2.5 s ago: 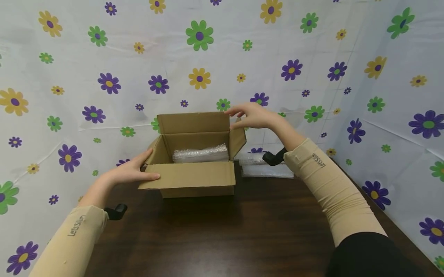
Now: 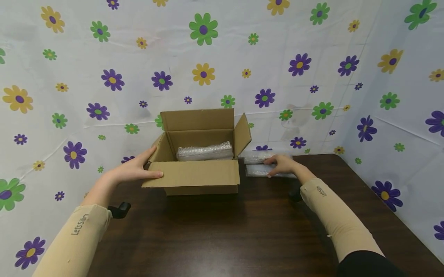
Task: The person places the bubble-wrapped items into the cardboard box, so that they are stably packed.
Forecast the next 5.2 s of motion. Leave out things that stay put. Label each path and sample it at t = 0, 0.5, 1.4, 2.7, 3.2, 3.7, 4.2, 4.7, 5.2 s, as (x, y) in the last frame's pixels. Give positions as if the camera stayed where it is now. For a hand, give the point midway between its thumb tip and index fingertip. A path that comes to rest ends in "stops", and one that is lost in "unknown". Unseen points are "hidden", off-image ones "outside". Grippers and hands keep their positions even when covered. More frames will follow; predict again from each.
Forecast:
bubble-wrapped white item: (272, 171) (272, 171) (276, 168) (286, 141) (289, 134) (291, 123) (287, 111) (260, 102) (225, 111)
right hand: (266, 171) (266, 173) (270, 169) (279, 140) (281, 133) (282, 122) (275, 108) (248, 100) (217, 108)

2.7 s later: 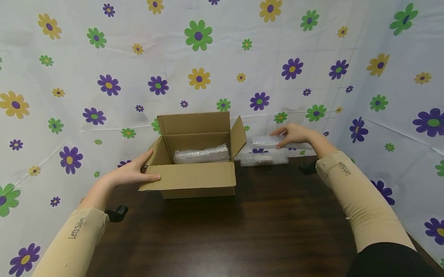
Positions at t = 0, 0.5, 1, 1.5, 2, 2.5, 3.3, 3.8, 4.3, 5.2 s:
bubble-wrapped white item: (279, 143) (281, 136) (282, 125) (278, 113) (251, 105) (219, 114) (193, 132) (191, 144) (193, 148) hidden
right hand: (274, 142) (276, 135) (276, 124) (269, 111) (242, 103) (212, 112) (184, 131) (182, 143) (185, 148) (192, 144)

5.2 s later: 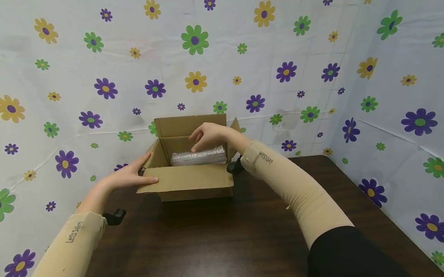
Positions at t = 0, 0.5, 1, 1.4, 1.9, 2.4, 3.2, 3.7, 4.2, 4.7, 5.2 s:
bubble-wrapped item with brown center: (260, 160) (260, 160) (260, 160) (260, 160) (260, 160) (260, 160) (260, 160) (258, 159) (259, 160) (258, 158) (267, 151)
right hand: (189, 146) (206, 132) (241, 125) (255, 138) (259, 150) (256, 156) (256, 160) (254, 161) (255, 162) (257, 159) (263, 151)

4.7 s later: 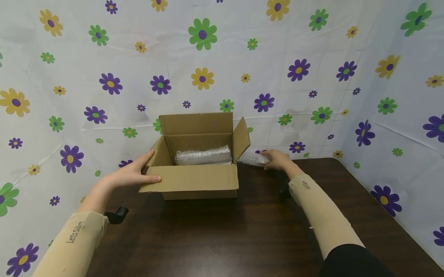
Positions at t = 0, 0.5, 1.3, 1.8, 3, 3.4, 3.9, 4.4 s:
bubble-wrapped item with brown center: (265, 161) (274, 154) (285, 141) (287, 130) (253, 102) (233, 103) (212, 111) (198, 130)
right hand: (263, 161) (271, 152) (280, 137) (281, 126) (247, 97) (226, 101) (205, 107) (191, 129)

